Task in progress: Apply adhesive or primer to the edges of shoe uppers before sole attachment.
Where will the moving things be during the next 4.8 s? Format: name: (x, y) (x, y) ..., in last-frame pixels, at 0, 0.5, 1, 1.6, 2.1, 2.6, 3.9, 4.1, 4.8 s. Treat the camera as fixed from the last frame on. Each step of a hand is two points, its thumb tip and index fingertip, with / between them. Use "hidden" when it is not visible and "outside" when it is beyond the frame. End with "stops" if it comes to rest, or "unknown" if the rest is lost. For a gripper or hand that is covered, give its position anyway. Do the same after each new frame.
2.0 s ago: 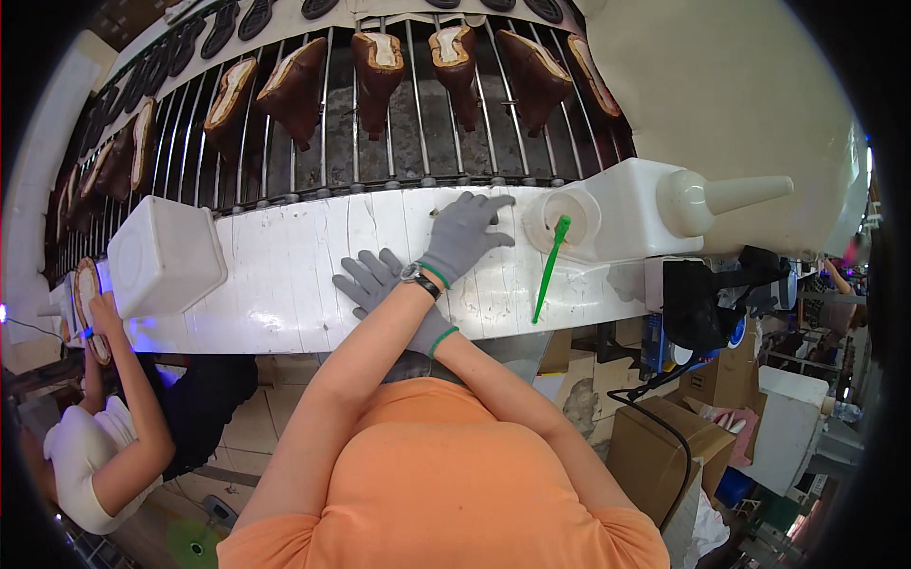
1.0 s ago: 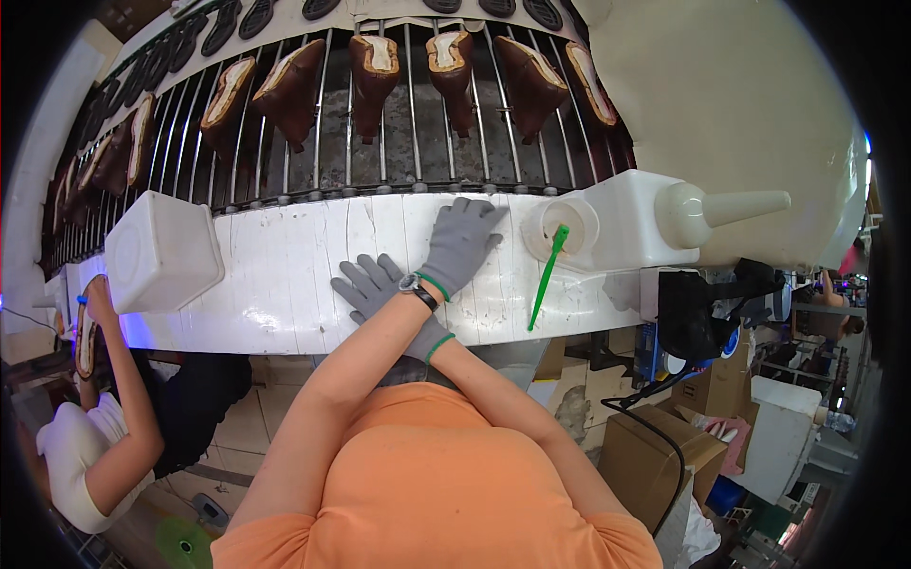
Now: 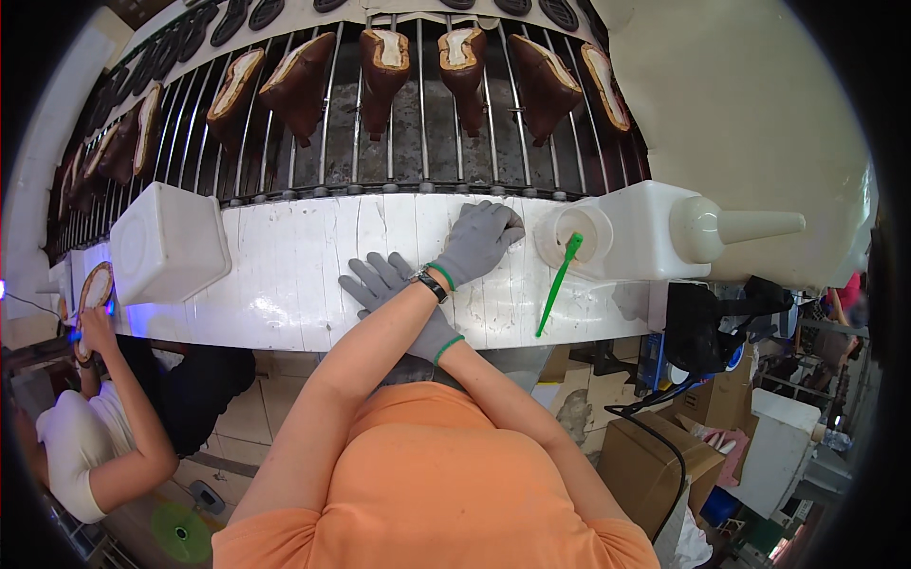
left hand: (518, 232)/(512, 230) (521, 230)/(517, 231) (490, 203)/(487, 193) (515, 246)/(531, 229) (516, 237)/(520, 225) (515, 232)/(515, 225) (502, 208)/(503, 207) (500, 199)/(495, 206) (545, 217)/(537, 227)
right hand: (364, 316)/(347, 278) (365, 315)/(347, 277) (364, 319)/(347, 279) (365, 313)/(348, 278) (370, 311)/(351, 276) (370, 312)/(352, 275) (372, 316)/(357, 274) (376, 316)/(360, 274) (387, 323)/(371, 278)

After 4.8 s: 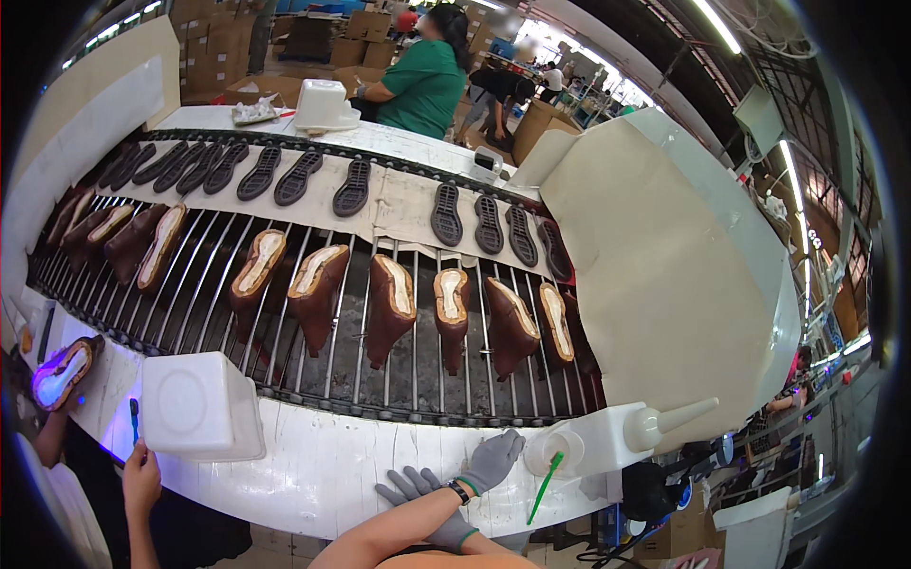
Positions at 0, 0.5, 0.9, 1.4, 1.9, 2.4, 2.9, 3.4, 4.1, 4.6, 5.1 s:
left hand: (524, 441)/(516, 447) (526, 453)/(517, 450) (502, 430)/(491, 433) (487, 432)/(496, 426) (508, 454)/(503, 450) (503, 452)/(510, 433) (493, 435)/(496, 423) (498, 419)/(490, 415) (492, 411)/(485, 407) (503, 409)/(498, 403) (502, 431)/(501, 422)

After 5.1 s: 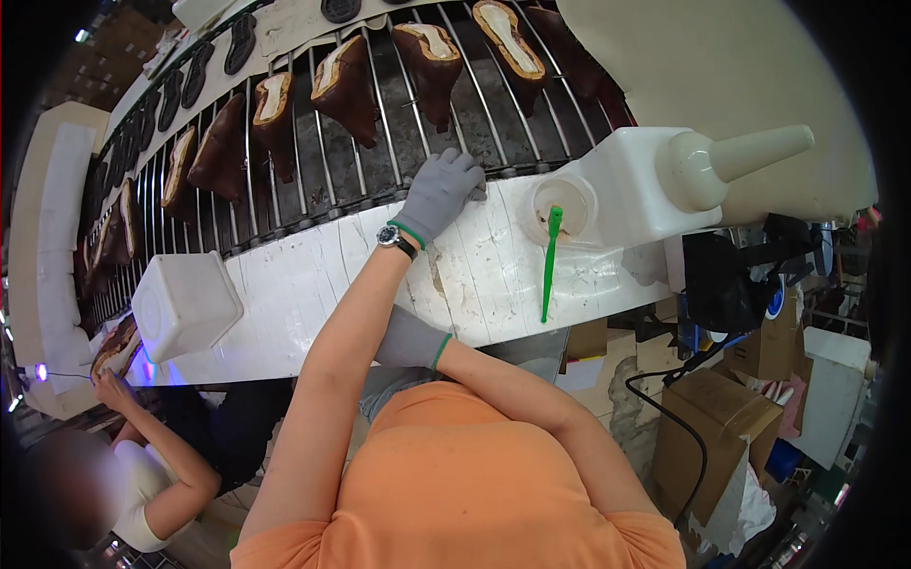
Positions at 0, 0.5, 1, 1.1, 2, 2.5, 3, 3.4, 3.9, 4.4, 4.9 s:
small brownish clump of dried glue: hidden hidden hidden hidden (453, 242) (455, 241) (456, 241) (431, 241) hidden hidden hidden
left hand: (481, 195)/(476, 184) (447, 153)/(441, 155) (421, 230)/(418, 237) (434, 239)/(427, 240) (450, 247)/(444, 240) (449, 251)/(446, 240) (454, 250)/(448, 244) (443, 250)/(434, 242) (447, 244)/(441, 236) (449, 250)/(448, 243) (437, 244)/(434, 240)
right hand: (357, 338)/(348, 330) (368, 332)/(360, 313) (347, 369)/(328, 353) stops

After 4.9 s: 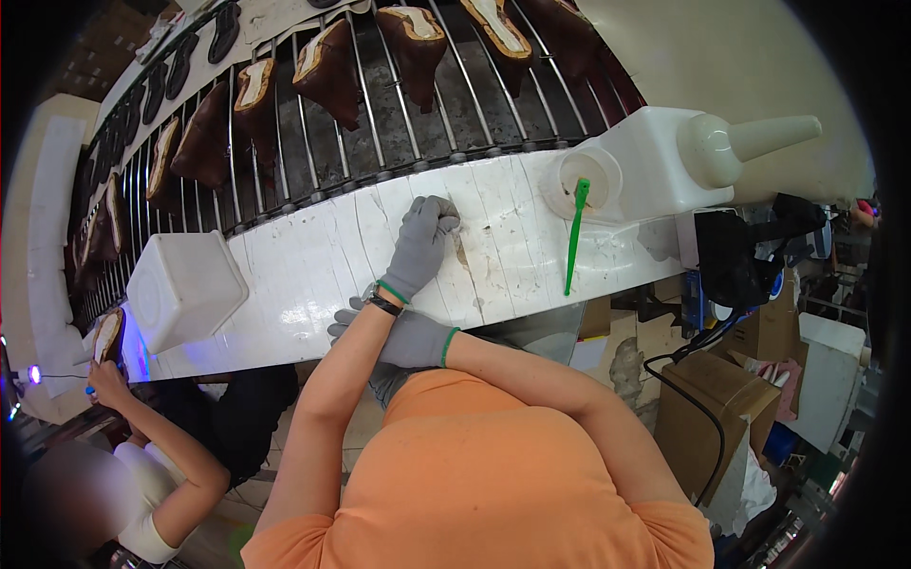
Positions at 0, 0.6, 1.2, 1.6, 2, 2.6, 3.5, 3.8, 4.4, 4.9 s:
small brownish clump of dried glue: hidden hidden (458, 220) (362, 211) hidden hidden (493, 265) (492, 257) hidden hidden
left hand: (452, 220)/(449, 216) (425, 219)/(433, 208) (457, 230)/(454, 222) (383, 196)/(384, 189) (436, 253)/(432, 242) (525, 217)/(529, 217) (488, 268)/(486, 265) (494, 270)/(489, 259) (525, 285)/(537, 267) (525, 221)/(525, 212)
right hand: (357, 350)/(334, 335) (364, 351)/(343, 335) (359, 345)/(343, 330) (367, 346)/(345, 333) (373, 349)/(368, 341) (364, 353)/(334, 334) (376, 299)/(342, 295) (386, 290)/(349, 295) (363, 348)/(337, 333) (362, 355)/(336, 330)

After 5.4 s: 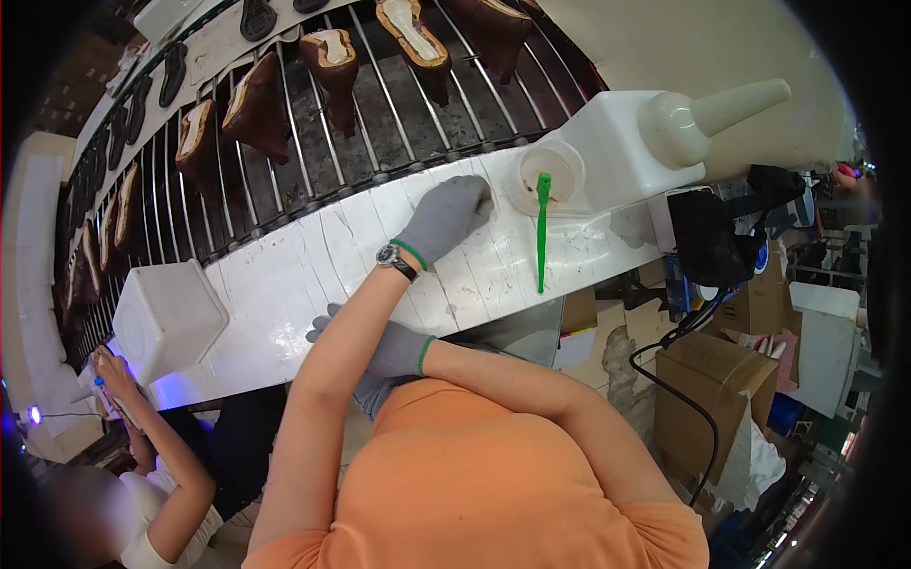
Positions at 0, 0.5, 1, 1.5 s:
left hand: (483, 202)/(475, 197) (474, 221)/(476, 208) (470, 203)/(472, 197) (437, 180)/(437, 168)
right hand: (336, 357)/(321, 340) (340, 366)/(314, 346) (347, 373)/(317, 350) unknown

